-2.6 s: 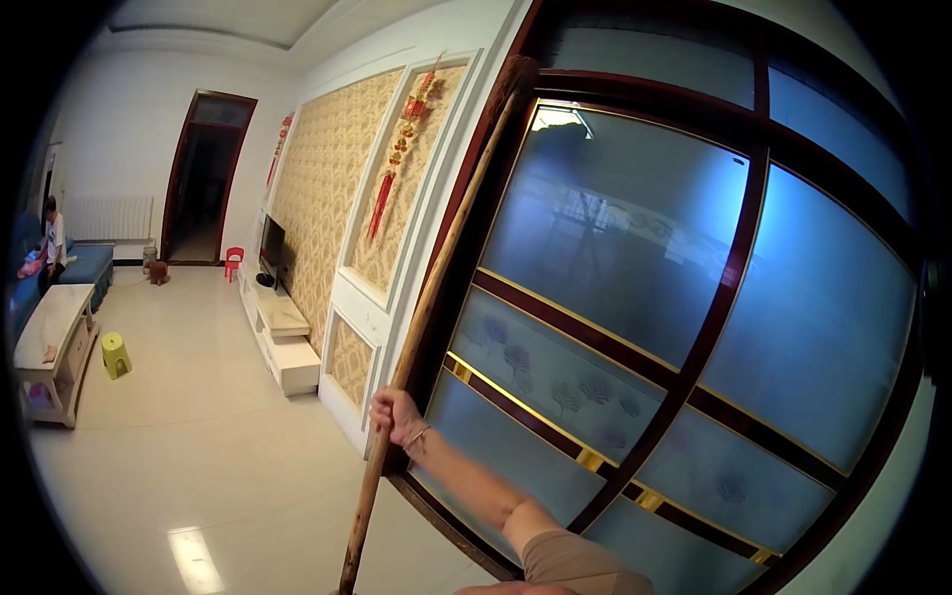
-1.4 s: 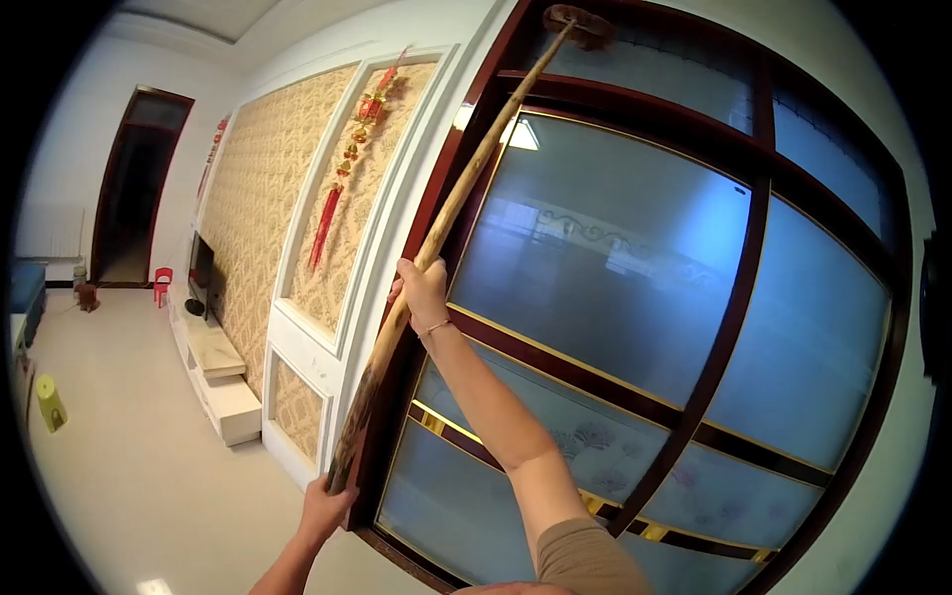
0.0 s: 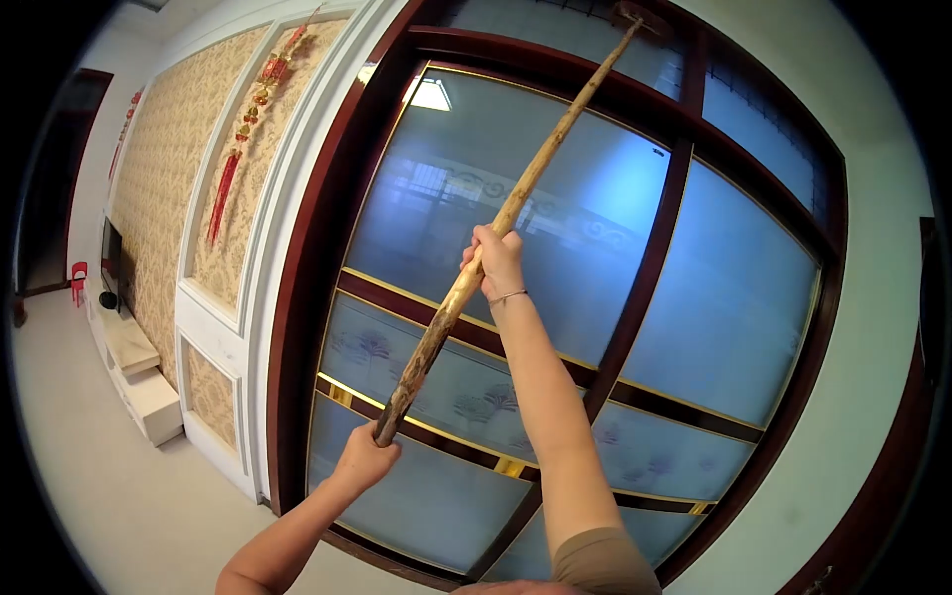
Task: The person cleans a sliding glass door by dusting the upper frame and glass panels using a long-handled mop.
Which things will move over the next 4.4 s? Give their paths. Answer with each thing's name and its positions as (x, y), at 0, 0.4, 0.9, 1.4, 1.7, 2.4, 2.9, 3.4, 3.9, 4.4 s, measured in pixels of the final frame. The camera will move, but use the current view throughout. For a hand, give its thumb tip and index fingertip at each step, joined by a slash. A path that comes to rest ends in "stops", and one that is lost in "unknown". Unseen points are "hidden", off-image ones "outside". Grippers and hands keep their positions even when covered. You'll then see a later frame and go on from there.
long wooden-handled mop: (509, 211) (481, 210) (368, 207) (322, 129) (302, 130) (229, 198) (304, 132) (400, 131) (396, 116) (267, 111)
left hand: (396, 445)/(384, 445) (339, 451)/(328, 452) (269, 467)/(263, 468) (253, 375)/(252, 372) (225, 406)/(225, 402) (156, 548)/(141, 547) (182, 494)/(165, 490) (218, 454)/(207, 453) (156, 411)/(152, 403) (72, 458)/(65, 434)
right hand: (476, 230)/(484, 233) (449, 231)/(452, 236) (337, 234)/(346, 234) (314, 147)/(318, 154) (295, 154)/(297, 160) (206, 221)/(208, 225) (287, 149)/(286, 159) (384, 139)/(383, 151) (402, 116)/(398, 128) (263, 110)/(264, 122)

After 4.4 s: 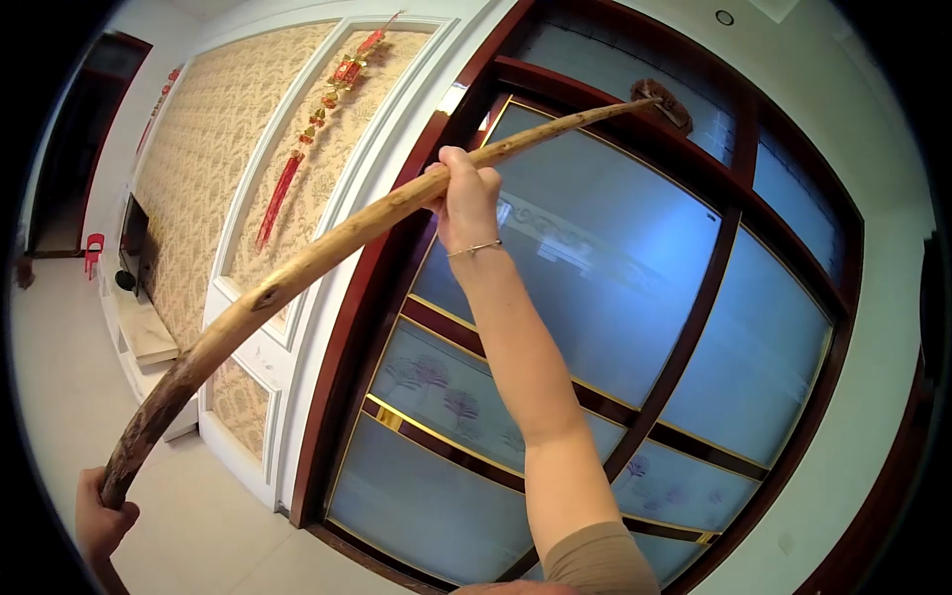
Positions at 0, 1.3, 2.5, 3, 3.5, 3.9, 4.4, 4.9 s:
long wooden-handled mop: (473, 161) (549, 170) hidden (344, 54) (412, 100) (482, 117) (582, 169) (522, 176)
left hand: (123, 510)/(110, 479) (237, 422)/(225, 417) unknown
right hand: (448, 149)/(444, 163) (531, 159)/(528, 167) unknown

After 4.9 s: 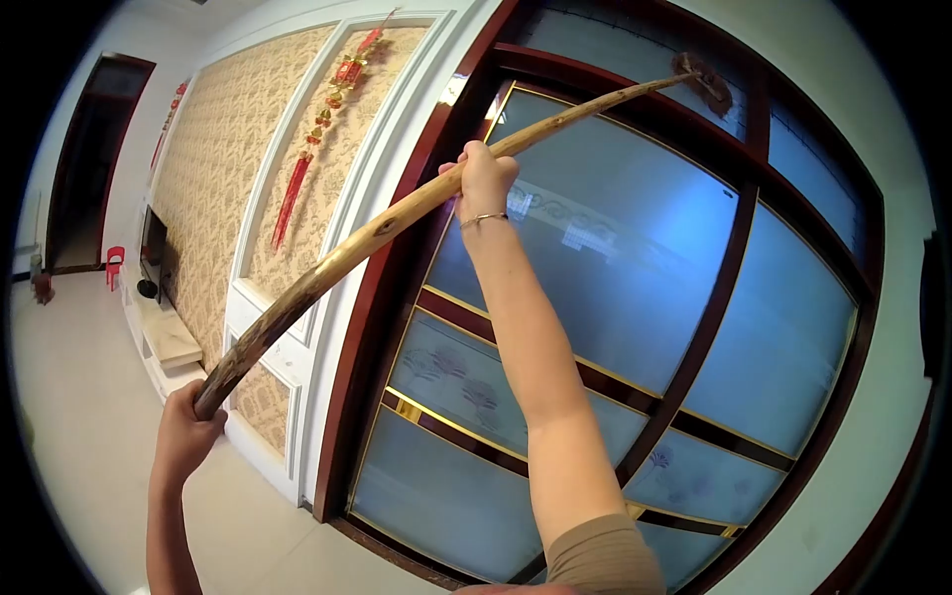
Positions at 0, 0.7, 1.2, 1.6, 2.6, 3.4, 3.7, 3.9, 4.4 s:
long wooden-handled mop: (500, 149) (424, 136) (404, 139) (376, 193) (694, 238) (654, 230) (643, 175) (622, 147) (611, 195)
left hand: (218, 414)/(213, 408) (282, 389)/(272, 386) (263, 444)/(252, 443) (229, 571)/(214, 572) (472, 561)/(465, 558) outside unknown
right hand: (470, 147)/(470, 154) (398, 139)/(398, 148) (377, 147)/(377, 155) (343, 206)/(341, 216) (638, 219)/(634, 228) (613, 221)/(606, 234) (578, 148)/(564, 161) (512, 125)/(507, 138) (523, 192)/(529, 197)

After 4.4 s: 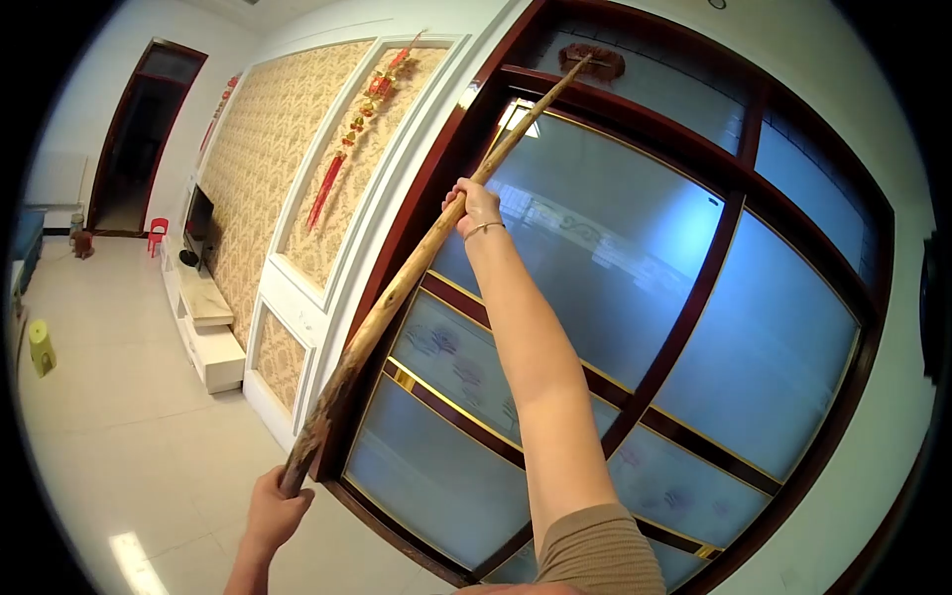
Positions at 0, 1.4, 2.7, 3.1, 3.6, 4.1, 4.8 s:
long wooden-handled mop: (483, 174) (732, 378) (793, 376) (822, 394) (822, 394) (794, 394) (781, 388)
left hand: (306, 494)/(296, 491) (578, 580)/(568, 585) (697, 530)/(691, 532) (729, 517)/(723, 515) (714, 525)/(709, 522) (665, 566)/(658, 569) (659, 594)/outside
right hand: (456, 181)/(461, 185) (717, 390)/(718, 391) (775, 372)/(775, 367) (807, 384)/(806, 387) (805, 386)/(804, 384) (777, 392)/(777, 390) (764, 394)/(763, 391)

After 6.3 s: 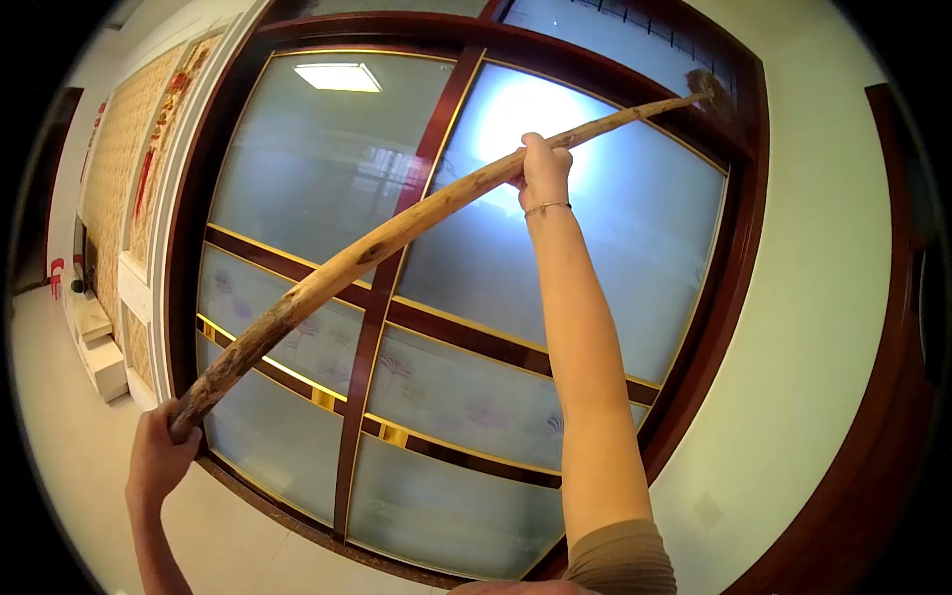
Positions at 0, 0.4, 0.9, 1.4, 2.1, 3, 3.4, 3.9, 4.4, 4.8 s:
long wooden-handled mop: (550, 146) (426, 65) (230, 36) (335, 55) (553, 107) (461, 85) (347, 79) (382, 104) (405, 80) (404, 107)
left hand: (191, 433)/(182, 426) (57, 437)/(43, 406) unknown
right hand: (526, 134)/(523, 142) (415, 62)/(413, 76) (214, 37)/(220, 53) (320, 68)/(324, 75) (519, 96)/(516, 102) (435, 76)/(428, 88) (316, 81)/(315, 95) (355, 113)/(363, 123) (375, 81)/(382, 89) (378, 111)/(383, 119)

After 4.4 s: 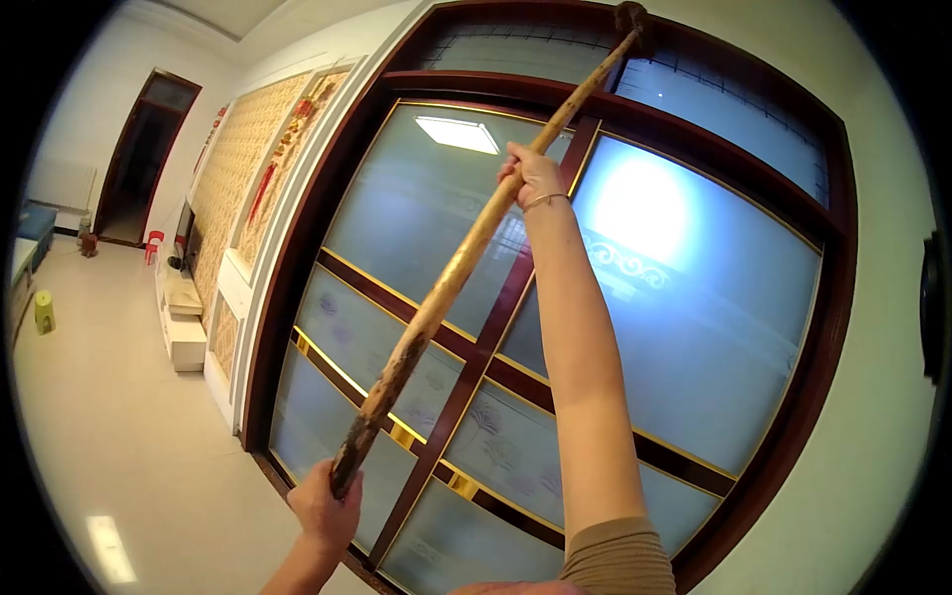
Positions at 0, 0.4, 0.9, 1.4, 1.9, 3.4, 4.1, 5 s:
long wooden-handled mop: (540, 144) (537, 170) (447, 273) (436, 294) (547, 195) (419, 334) (447, 375) (415, 403)
left hand: (357, 477)/(340, 465) (373, 503)/(359, 489) (277, 586)/(265, 577) outside (383, 538)/(369, 523) outside outside outside
right hand: (508, 142)/(515, 151) (509, 170)/(514, 179) (405, 280)/(415, 290) (384, 303)/(395, 314) (519, 198)/(522, 212) (359, 355)/(370, 361) (401, 393)/(408, 412) (354, 448)/(362, 472)

